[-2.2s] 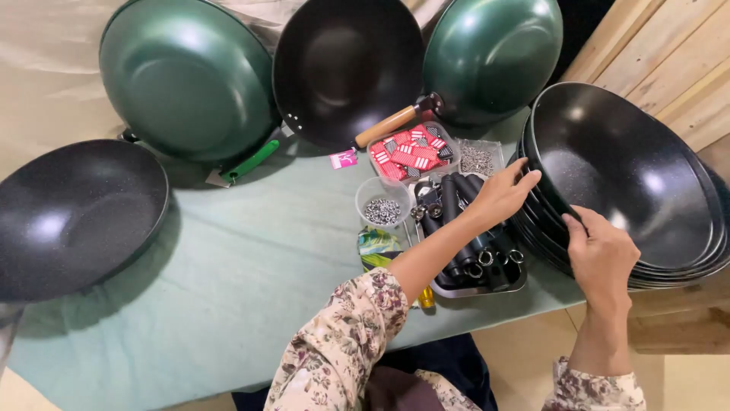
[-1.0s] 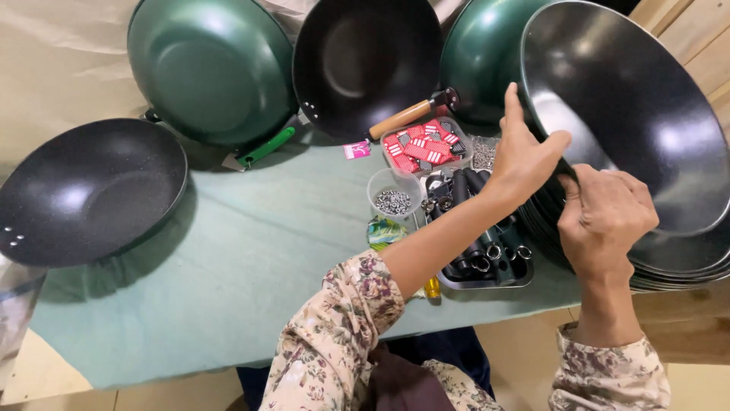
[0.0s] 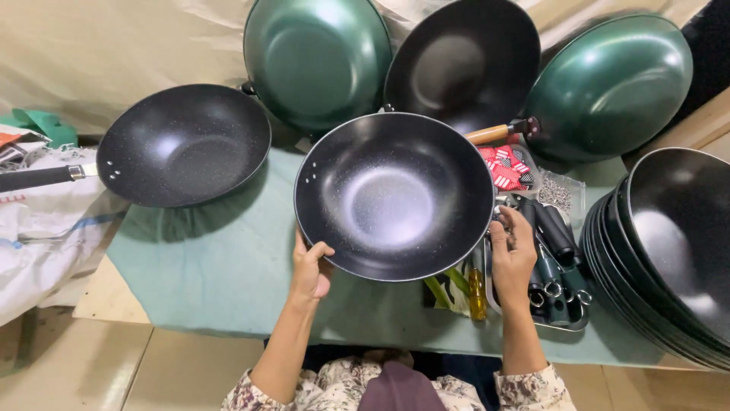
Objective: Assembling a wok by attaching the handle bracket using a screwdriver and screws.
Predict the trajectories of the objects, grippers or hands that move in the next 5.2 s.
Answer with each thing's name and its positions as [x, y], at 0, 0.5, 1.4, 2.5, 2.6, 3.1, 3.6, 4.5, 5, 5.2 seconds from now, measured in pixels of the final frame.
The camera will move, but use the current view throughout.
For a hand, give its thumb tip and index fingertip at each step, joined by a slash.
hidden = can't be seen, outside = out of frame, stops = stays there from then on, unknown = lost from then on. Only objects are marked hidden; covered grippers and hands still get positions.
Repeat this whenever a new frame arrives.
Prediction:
green wok with black interior: [395, 196] [422, 211] [406, 174] [386, 153] [386, 157] [380, 209] [370, 234] [350, 220] [350, 215] [359, 209]
left hand: [333, 253]/[309, 213] [350, 265]/[337, 230] [327, 194]/[319, 171] [304, 154]/[306, 155] [305, 161]/[300, 140] [294, 203]/[299, 190] [285, 229]/[300, 229] [271, 254]/[286, 240] [286, 261]/[300, 246] [308, 264]/[311, 266]
right hand: [494, 223]/[502, 207] [487, 236]/[509, 198] [479, 206]/[484, 194] [467, 177]/[471, 168] [467, 181]/[474, 167] [457, 212]/[467, 191] [439, 220]/[442, 199] [393, 285]/[381, 280] [397, 269]/[389, 280] [419, 257]/[413, 258]

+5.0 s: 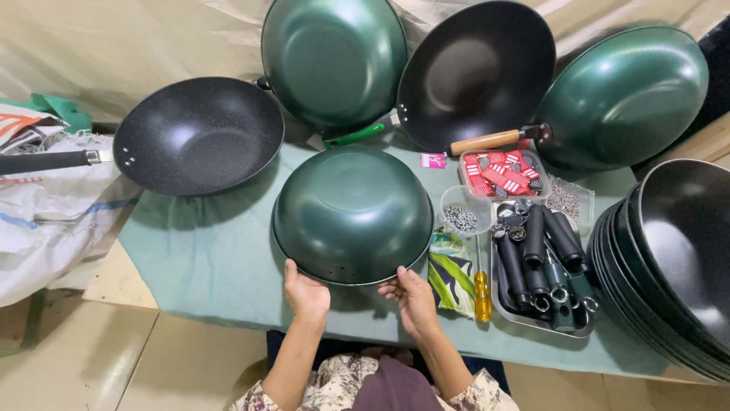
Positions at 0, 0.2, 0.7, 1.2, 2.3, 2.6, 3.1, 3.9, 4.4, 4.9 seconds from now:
folded leaf-patterned cloth: [452, 274] [452, 274] [452, 274] [459, 263] [396, 285] [375, 289] [379, 290] stops
left hand: [288, 259]/[302, 245] [310, 263]/[313, 265] [329, 268]/[331, 270] [341, 273]/[341, 269] [343, 269]/[344, 267] [345, 274]/[344, 271] [365, 289]/[344, 273] [493, 252]/[503, 229] [506, 228]/[506, 226] [491, 243]/[499, 227]
right hand: [400, 268]/[392, 279] [422, 258]/[416, 258] [426, 258]/[440, 238] [429, 268]/[433, 250] [390, 299]/[391, 281] [377, 303]/[374, 290] [374, 306]/[373, 288] [519, 246]/[529, 235] [510, 243]/[524, 228] [515, 243]/[529, 229]

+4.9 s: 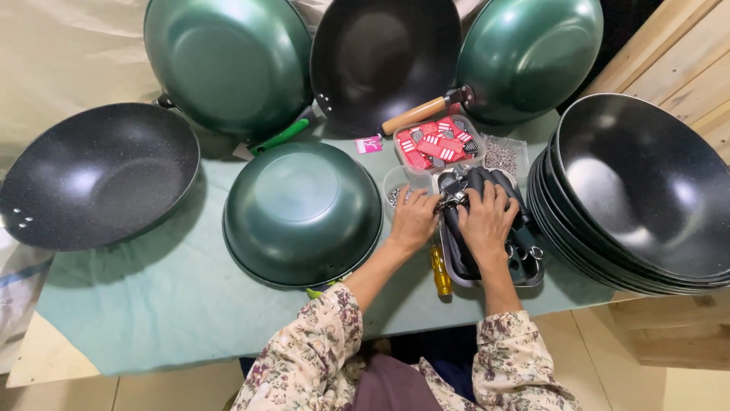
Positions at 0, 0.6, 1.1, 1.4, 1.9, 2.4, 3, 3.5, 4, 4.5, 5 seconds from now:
green wok with black interior: [302, 213] [302, 213] [302, 213] [302, 213] [302, 213] [302, 213] [302, 213] [301, 203] [297, 197] [298, 196] [302, 193]
chrome handle bracket: [449, 200] [431, 212] [389, 220] [368, 234] [348, 260] [343, 279] [337, 284] [359, 277] [350, 256] [339, 255] [330, 251]
left hand: [437, 214]/[440, 197] [441, 223]/[435, 204] [398, 227]/[390, 209] [370, 253]/[372, 231] [341, 297]/[357, 283] [309, 294]/[308, 280] [310, 292]/[302, 284] [314, 269]/[293, 263] [301, 247]/[309, 241] [293, 246]/[304, 242] [296, 245]/[307, 244]
right hand: [460, 208]/[469, 192] [463, 199]/[473, 185] [448, 202]/[458, 188] [390, 229]/[386, 218] [356, 265]/[359, 242] [349, 275]/[354, 261] [342, 279]/[339, 265] [362, 269]/[367, 255] [354, 247]/[362, 234] [344, 245]/[347, 234] [337, 253]/[335, 232]

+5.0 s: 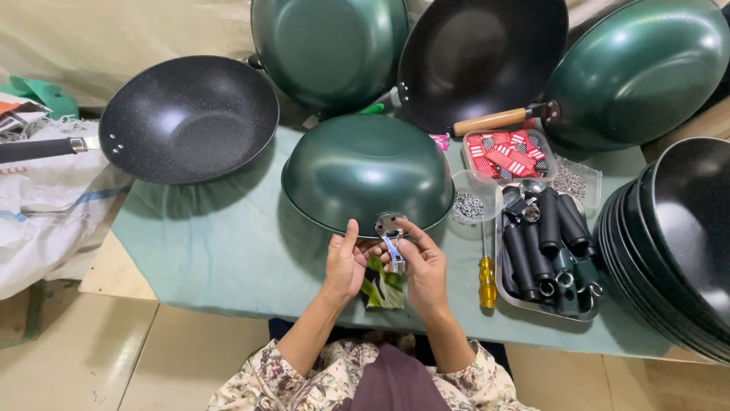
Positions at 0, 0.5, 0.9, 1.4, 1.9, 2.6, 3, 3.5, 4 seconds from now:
left hand: [354, 224]/[365, 226] [382, 229]/[381, 235] [382, 228]/[381, 236] [383, 230]/[377, 226] stops
right hand: [399, 242]/[400, 221] [397, 244]/[397, 221] [398, 244]/[398, 220] [390, 258]/[392, 236] [393, 255]/[393, 236] [472, 201]/[470, 192] [453, 205]/[457, 193] [454, 204]/[457, 197] [464, 197]/[464, 197]

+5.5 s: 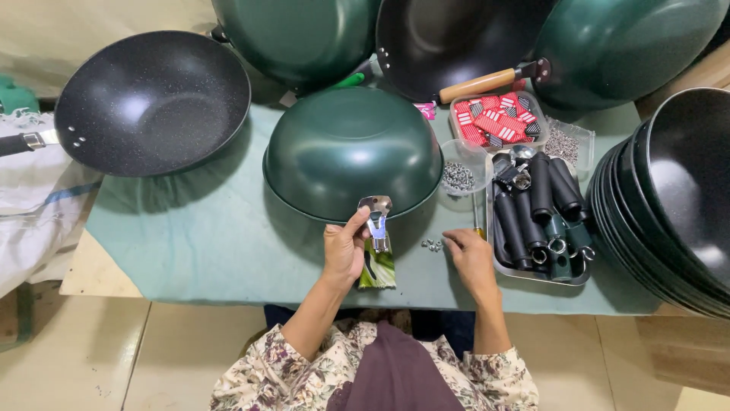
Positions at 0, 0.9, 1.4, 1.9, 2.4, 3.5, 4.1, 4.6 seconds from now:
right hand: [448, 240]/[441, 235] [429, 235]/[430, 228] [383, 206]/[384, 196] [375, 210]/[375, 188] [376, 206]/[376, 182] [415, 221]/[416, 200] [449, 251]/[435, 242] [443, 241]/[443, 236]

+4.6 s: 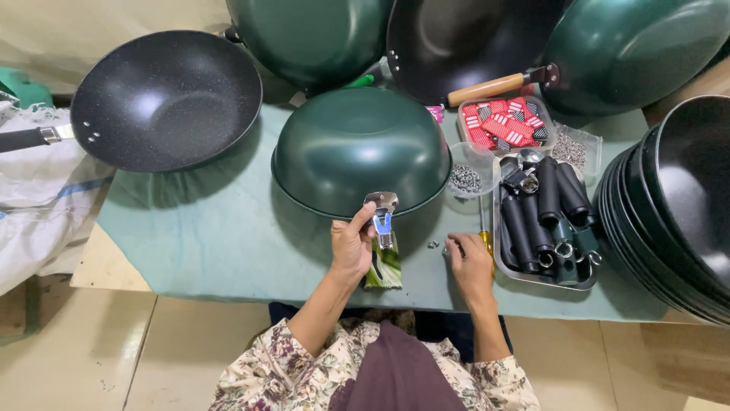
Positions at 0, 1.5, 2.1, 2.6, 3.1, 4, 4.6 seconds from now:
right hand: [448, 240]/[448, 236] [411, 198]/[391, 203] [418, 195]/[390, 195] [416, 196]/[391, 203] [390, 195]/[384, 194] [452, 212]/[449, 204] [439, 238]/[438, 235]

